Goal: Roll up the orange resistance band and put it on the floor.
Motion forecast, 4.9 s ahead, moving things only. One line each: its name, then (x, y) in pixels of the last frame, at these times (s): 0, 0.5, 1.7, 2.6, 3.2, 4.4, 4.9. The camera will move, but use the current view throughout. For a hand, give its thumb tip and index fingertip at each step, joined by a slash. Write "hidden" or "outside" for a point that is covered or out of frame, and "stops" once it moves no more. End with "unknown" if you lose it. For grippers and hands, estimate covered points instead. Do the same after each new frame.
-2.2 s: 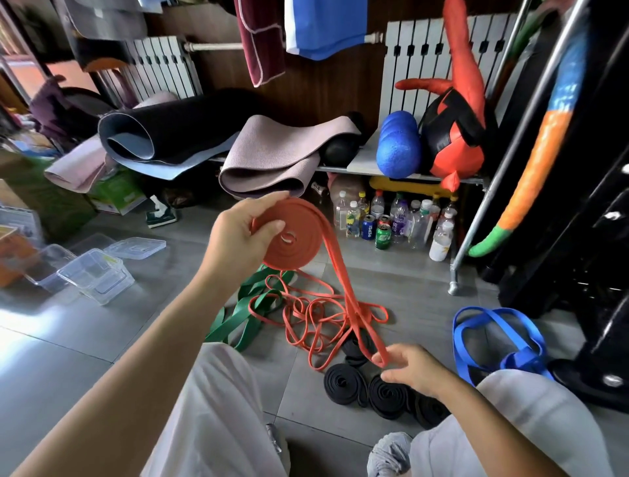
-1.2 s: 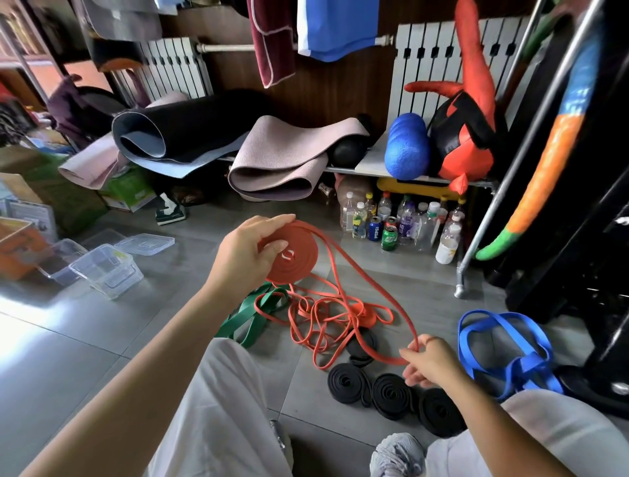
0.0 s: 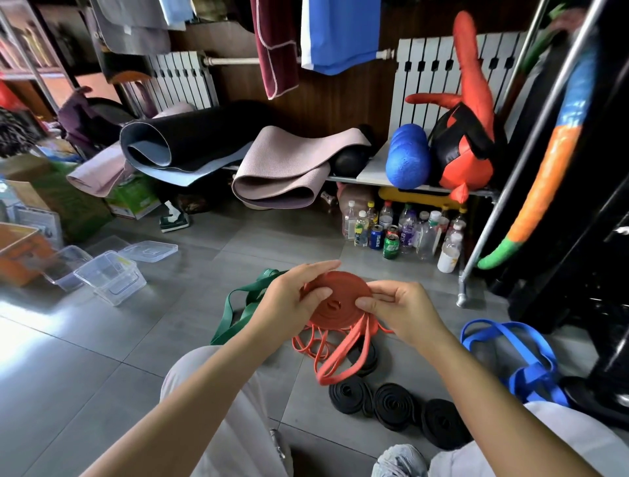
orange resistance band: (336, 301) (340, 309) (348, 301) (357, 295) (364, 307) (412, 244) (404, 320)
left hand: (328, 289)/(343, 261) (331, 294)/(353, 268) (335, 286)/(354, 260) (341, 283)/(361, 256) (350, 299)/(383, 267) (396, 241)/(405, 211) (389, 324)/(391, 314)
right hand: (351, 305)/(349, 288) (348, 303)/(348, 291) (367, 302)/(365, 282) (375, 292)/(373, 275) (371, 296)/(366, 280) (431, 253)/(437, 247) (417, 336)/(416, 335)

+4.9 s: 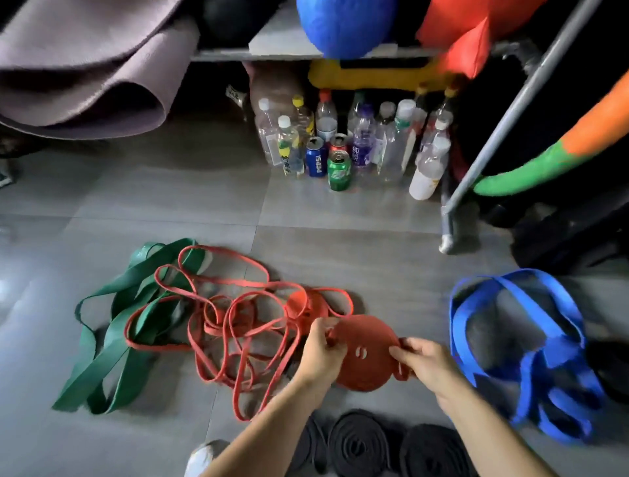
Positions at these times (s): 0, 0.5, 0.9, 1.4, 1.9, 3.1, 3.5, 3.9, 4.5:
orange resistance band: (364, 352) (368, 343) (380, 320) (366, 311) (357, 313) (349, 319) stops
orange resistance band: (251, 339) (251, 339) (251, 339) (251, 339) (251, 339) (251, 339) (254, 339) (241, 327) (83, 417)
left hand: (340, 345)/(341, 323) (353, 339)/(355, 322) (358, 312)/(350, 305) (342, 340)/(338, 330) (337, 344)/(342, 315) (272, 396)/(276, 383) (282, 382)/(272, 377) (260, 353)/(263, 361) outside
right hand: (390, 352)/(387, 348) (382, 344)/(384, 336) (395, 319)/(401, 314) (381, 308)/(389, 310) (377, 315)/(394, 311) (328, 379)/(331, 369) (328, 402)/(326, 397) (316, 389)/(312, 384) outside/(20, 297)

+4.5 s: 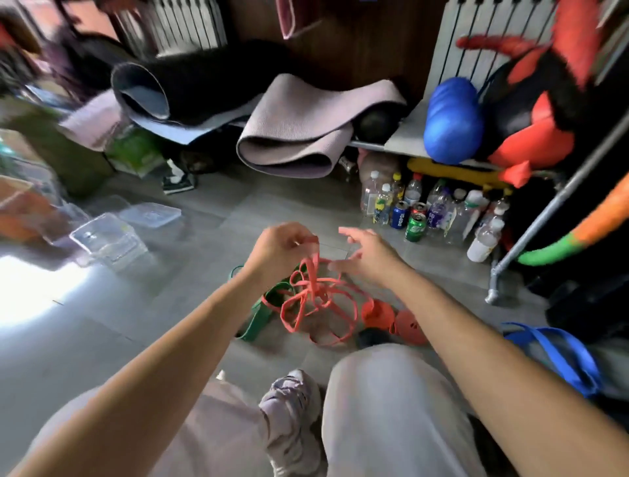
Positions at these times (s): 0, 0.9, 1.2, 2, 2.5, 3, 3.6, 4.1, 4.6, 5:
orange resistance band: (313, 290) (263, 154) (280, 225) (300, 316) (321, 326) (307, 278) (307, 264) (317, 279) (315, 258) (316, 276)
left hand: (314, 247)/(316, 246) (215, 196)/(214, 191) (208, 225)/(210, 219) (280, 271)/(282, 254) (300, 303)/(298, 287) (294, 281)/(293, 270) (297, 273)/(300, 262) (306, 285)/(316, 262) (304, 269)/(309, 260) (311, 278)/(318, 273)
right hand: (325, 264)/(337, 228) (241, 70)/(246, 76) (273, 214)/(280, 215) (277, 288)/(272, 280) (294, 295)/(290, 295) (290, 285)/(287, 268) (292, 278)/(294, 268) (309, 282)/(301, 279) (311, 275)/(309, 259) (309, 285)/(305, 277)

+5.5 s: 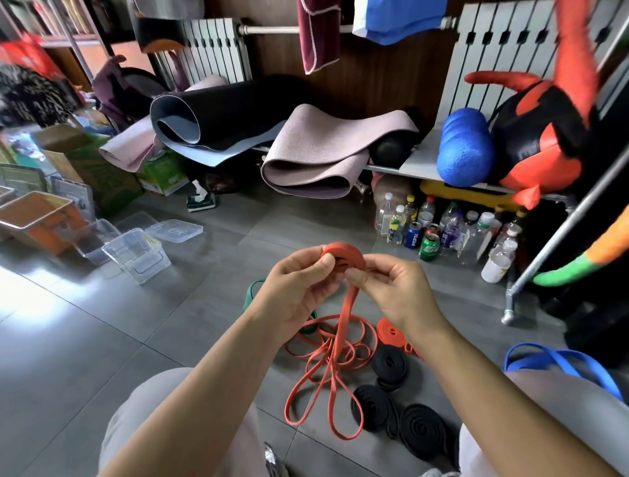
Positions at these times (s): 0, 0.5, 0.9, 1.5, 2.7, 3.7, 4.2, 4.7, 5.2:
orange resistance band: (343, 259) (344, 283) (346, 256) (344, 259) (349, 257) (350, 269) (339, 203) (299, 148) (295, 176)
left hand: (334, 259)/(345, 252) (340, 286)/(344, 276) (346, 264)/(347, 254) (336, 261)/(338, 249) (348, 263)/(344, 233) (343, 273)/(345, 250) (334, 209)/(339, 177) (302, 150)/(295, 122) (296, 176)/(293, 151)
right hand: (344, 276)/(342, 264) (343, 289)/(340, 281) (347, 272)/(346, 254) (348, 279)/(350, 264) (351, 270)/(354, 254) (356, 280)/(356, 263) (349, 253)/(348, 239) (386, 130)/(382, 126) (362, 215)/(360, 212)

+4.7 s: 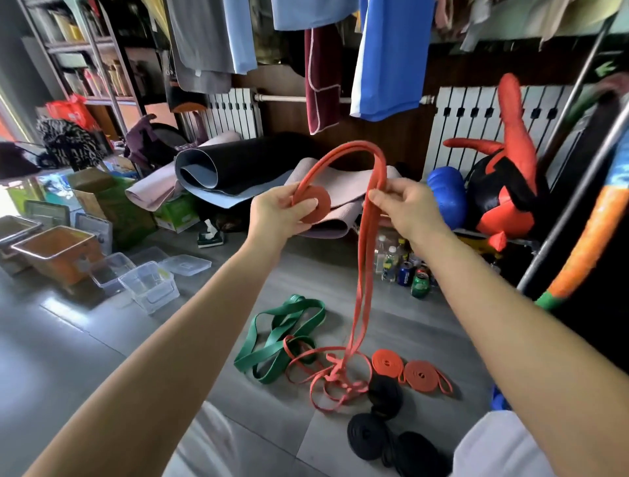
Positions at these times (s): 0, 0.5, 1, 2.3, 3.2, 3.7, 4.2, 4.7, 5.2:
orange resistance band: (313, 203) (309, 220) (346, 318) (363, 334) (368, 335) (368, 299) (371, 319) (373, 316) (373, 311)
left hand: (316, 204)/(311, 186) (310, 221)/(310, 204) (342, 326)/(355, 309) (355, 325)/(357, 326) (361, 333)/(380, 301) (360, 304)/(360, 277) (371, 306)/(378, 276) (366, 311)/(374, 296) (364, 306)/(368, 291)
right hand: (370, 193)/(367, 191) (356, 248)/(354, 246) (352, 329)/(353, 316) (365, 342)/(365, 329) (370, 345)/(368, 335) (377, 322)/(380, 305) (377, 325)/(378, 312) (382, 320)/(383, 303) (386, 325)/(389, 310)

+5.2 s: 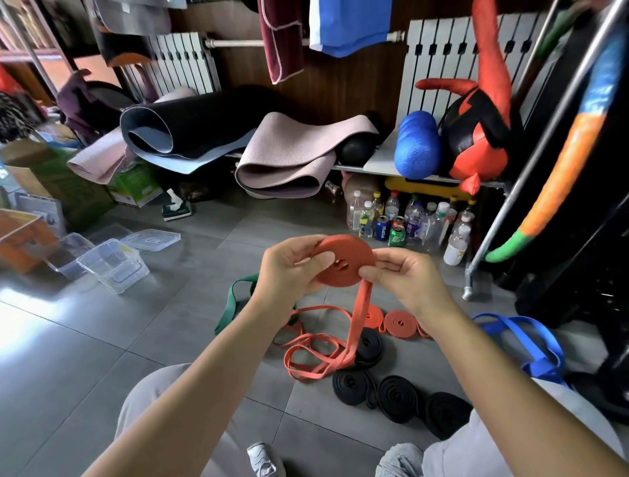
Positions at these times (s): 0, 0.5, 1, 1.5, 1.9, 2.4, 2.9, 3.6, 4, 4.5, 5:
orange resistance band: (342, 261) (347, 270) (319, 176) (308, 190) (339, 225) (340, 246) (359, 277) (354, 264) (352, 252) (366, 279) (352, 250)
left hand: (332, 257)/(334, 240) (330, 265)/(364, 239) (309, 176)/(321, 130) (296, 190)/(309, 148) (319, 226)/(346, 189) (329, 246)/(349, 209) (345, 271)/(375, 242) (345, 266)/(355, 221) (339, 243)/(359, 212) (355, 271)/(390, 236) (347, 249)/(356, 212)
right hand: (357, 274)/(360, 258) (352, 270)/(351, 250) (347, 227)/(346, 225) (353, 212)/(354, 201) (360, 245)/(356, 220) (356, 255)/(355, 237) (360, 268)/(359, 251) (366, 265)/(367, 251) (369, 265)/(372, 247) (369, 272)/(366, 259) (372, 261)/(373, 238)

